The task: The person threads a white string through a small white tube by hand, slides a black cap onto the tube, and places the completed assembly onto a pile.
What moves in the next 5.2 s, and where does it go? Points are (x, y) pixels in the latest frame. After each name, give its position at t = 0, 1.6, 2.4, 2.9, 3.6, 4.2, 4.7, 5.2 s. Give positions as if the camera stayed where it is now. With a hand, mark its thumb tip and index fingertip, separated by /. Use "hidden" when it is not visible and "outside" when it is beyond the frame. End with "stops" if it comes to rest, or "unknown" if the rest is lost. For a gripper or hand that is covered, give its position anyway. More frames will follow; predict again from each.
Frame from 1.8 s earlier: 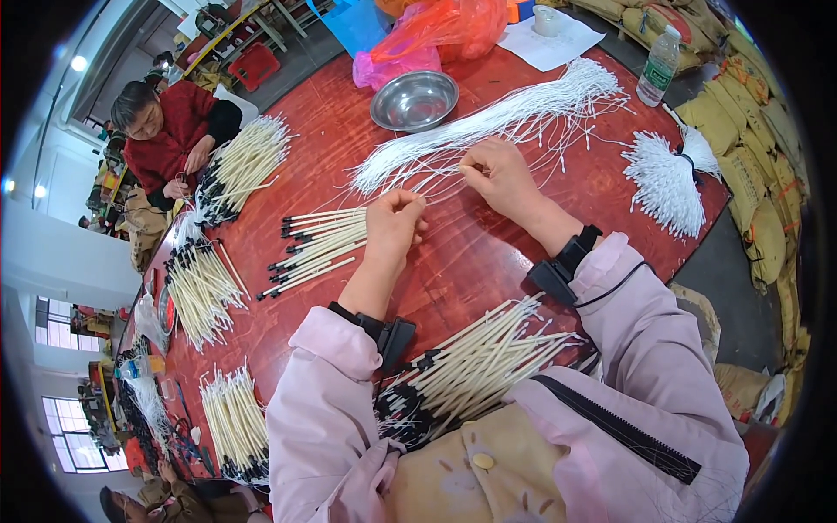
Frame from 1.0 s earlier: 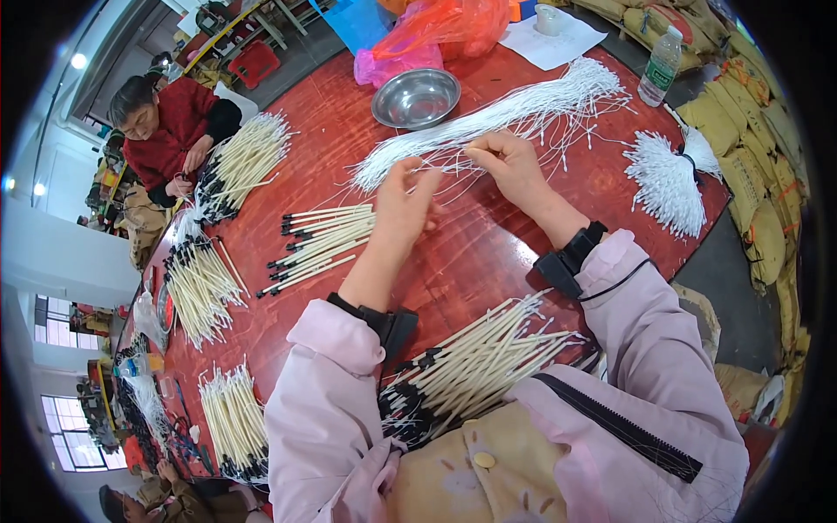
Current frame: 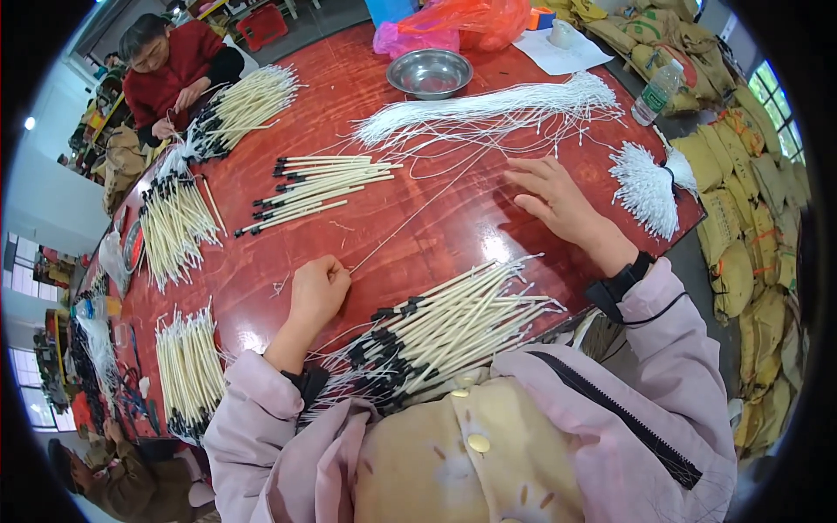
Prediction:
white string: (425, 207) (430, 244) (426, 244) (427, 243) (437, 228) (415, 236) (304, 300) (339, 338)
white tube with black cap: hidden (314, 195) (267, 324) (304, 299) (367, 258) (368, 257) (392, 264) (440, 288)
left hand: (344, 270)/(339, 276) (336, 206)/(331, 199) (291, 303)/(289, 300) unknown
right hand: (518, 204)/(509, 181) (502, 260)/(496, 219) (500, 253)/(493, 218) (498, 257)/(493, 219) (457, 269)/(443, 221) (415, 245)/(411, 236) (450, 251)/(454, 247) (499, 270)/(495, 251)

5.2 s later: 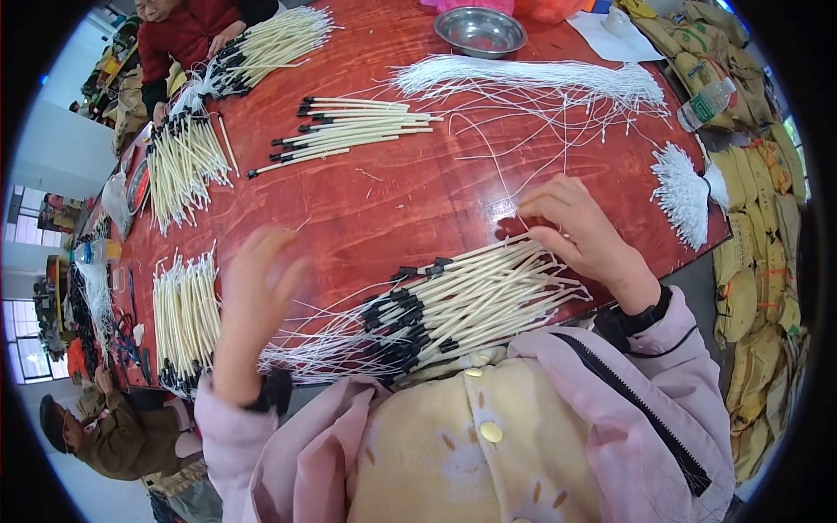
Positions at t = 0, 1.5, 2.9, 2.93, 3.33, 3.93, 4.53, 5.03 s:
white string: (504, 183) (436, 224) (455, 208) (455, 207) (442, 211) (438, 212) stops
white tube with black cap: (298, 160) (298, 160) (298, 160) (298, 160) (298, 160) (290, 169) (270, 255) (270, 278)
left hand: (299, 266)/(290, 240) (329, 219)/(321, 224) (330, 234)/(321, 241) (330, 234)/(321, 241) (330, 238)/(321, 243) (316, 162)/(313, 156) (294, 236)/(293, 231) (293, 263)/(292, 258)
right hand: (530, 243)/(528, 223) (515, 218)/(503, 190) (533, 202)/(527, 168) (531, 209)/(525, 170) (532, 239)/(517, 189) (538, 233)/(519, 187) (536, 224)/(518, 187) (530, 228)/(517, 187)

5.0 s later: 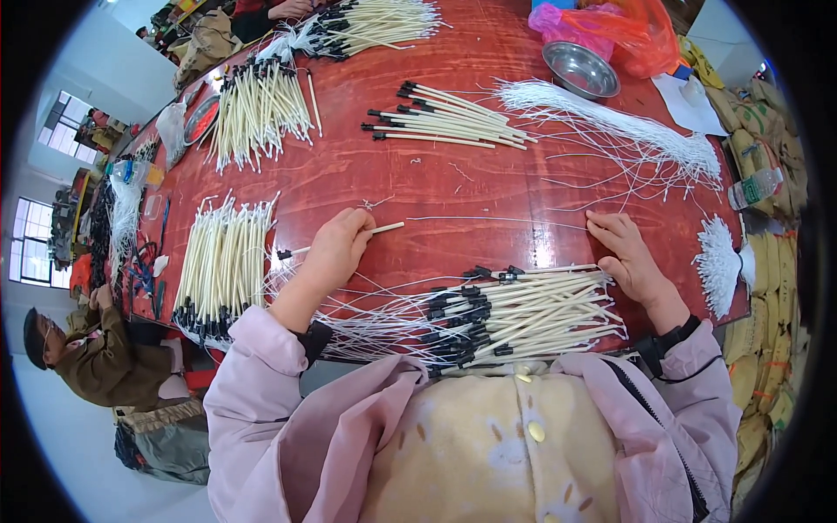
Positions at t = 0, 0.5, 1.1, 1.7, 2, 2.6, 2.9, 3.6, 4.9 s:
white string: (521, 220) (521, 218) (523, 212) (525, 207) (524, 205) (524, 205) (524, 204) (523, 206) (543, 221)
white tube with black cap: (341, 239) (345, 235) (352, 231) (358, 228) (361, 228) (360, 228) (362, 225) hidden (439, 209)
left hand: (368, 232)/(368, 227) (372, 228)/(371, 222) (377, 221)/(376, 216) (384, 215)/(382, 209) (386, 213)/(382, 207) (385, 214)/(381, 209) (388, 207)/(384, 202) unknown

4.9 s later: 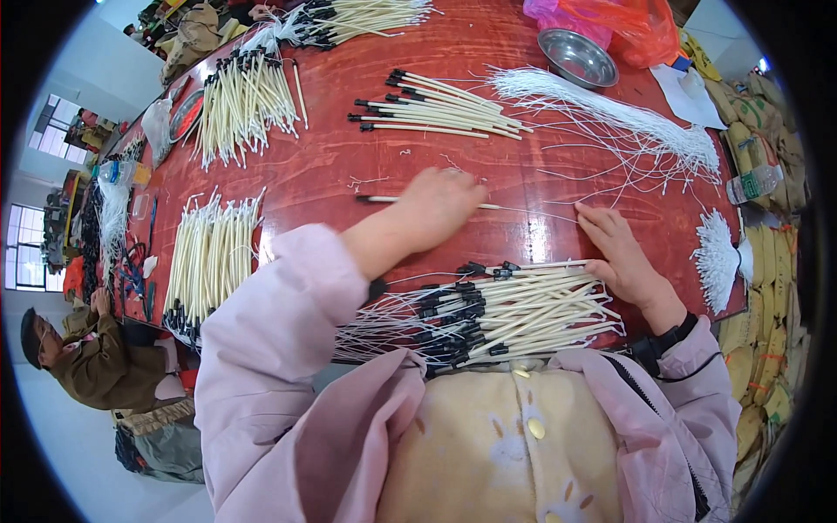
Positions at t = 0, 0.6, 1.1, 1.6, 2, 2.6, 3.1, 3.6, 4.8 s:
white string: (536, 213) (554, 215) (411, 226) (358, 286) hidden hidden hidden hidden hidden
white tube with black cap: (429, 201) (475, 201) (475, 228) (541, 274) (544, 266) hidden hidden hidden hidden
white string: hidden hidden hidden hidden (645, 213) (619, 182) (607, 154) (592, 190) (522, 209)
left hand: (468, 206)/(473, 201) (408, 195)/(401, 176) (401, 215)/(398, 215) (216, 277)/(219, 285) (405, 243)/(402, 213) (563, 220)/(569, 214) (560, 184)/(550, 180) (524, 217)/(523, 211) (417, 187)/(406, 178)
right hand: (579, 269)/(578, 217) (555, 231)/(548, 183) (531, 218)/(533, 217) (594, 297)/(600, 290) (634, 255)/(636, 235) (625, 251)/(613, 229) (644, 213)/(643, 179) (617, 220)/(618, 183) (579, 249)/(579, 202)

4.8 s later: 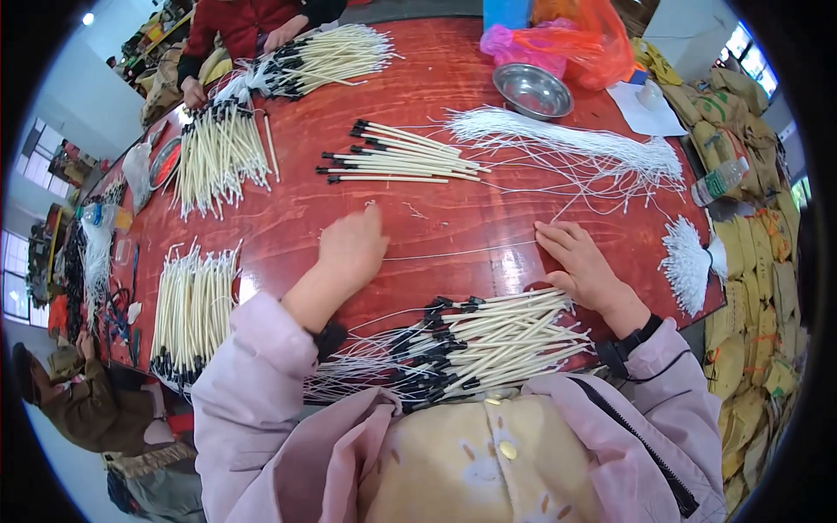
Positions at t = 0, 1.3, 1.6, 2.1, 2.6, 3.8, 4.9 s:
white string: (484, 250) (470, 255) (471, 254) (502, 243) (498, 243) (337, 331) hidden
white tube with black cap: (388, 178) (305, 289) (308, 288) (430, 249) (419, 249) (498, 301) hidden
left hand: (383, 236)/(373, 227) (333, 275)/(331, 270) (336, 273)/(334, 269) (460, 246)/(463, 236) (353, 251)/(343, 245) (228, 329)/(220, 317) (491, 219)/(493, 212)
right hand: (543, 280)/(541, 235) (540, 278)/(540, 240) (539, 279)/(539, 240) (511, 302)/(509, 238) (504, 261)/(495, 215) (551, 307)/(549, 278) (550, 257)/(550, 219)

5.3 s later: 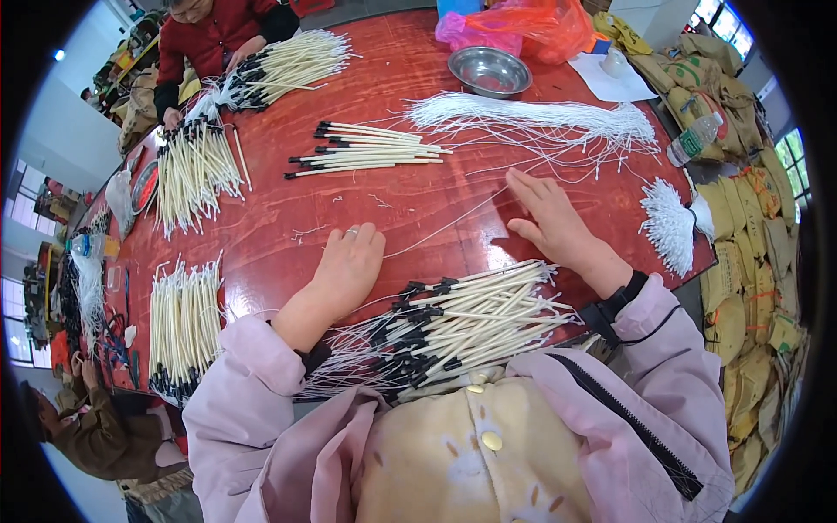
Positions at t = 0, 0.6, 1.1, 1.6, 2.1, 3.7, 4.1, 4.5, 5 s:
white string: (464, 216) (439, 220) (436, 226) (434, 227) (442, 226) (427, 230) (427, 229) (456, 222) (457, 242)
white tube with black cap: hidden hidden hidden hidden (371, 157) (276, 298) (277, 297) (377, 247) (402, 239)
left hand: (371, 256)/(374, 249) (352, 258)/(348, 257) (343, 255)/(340, 252) (333, 243)/(323, 234) (385, 159)/(387, 154) (301, 284)/(303, 271) (303, 282)/(304, 271) (411, 242)/(411, 238) (342, 223)/(329, 211)
right hand: (516, 224)/(513, 180) (510, 232)/(505, 183) (516, 256)/(507, 203) (520, 259)/(513, 206) (519, 257)/(513, 206) (508, 252)/(512, 203) (507, 253)/(511, 202) (500, 264)/(499, 210) (469, 234)/(459, 207)

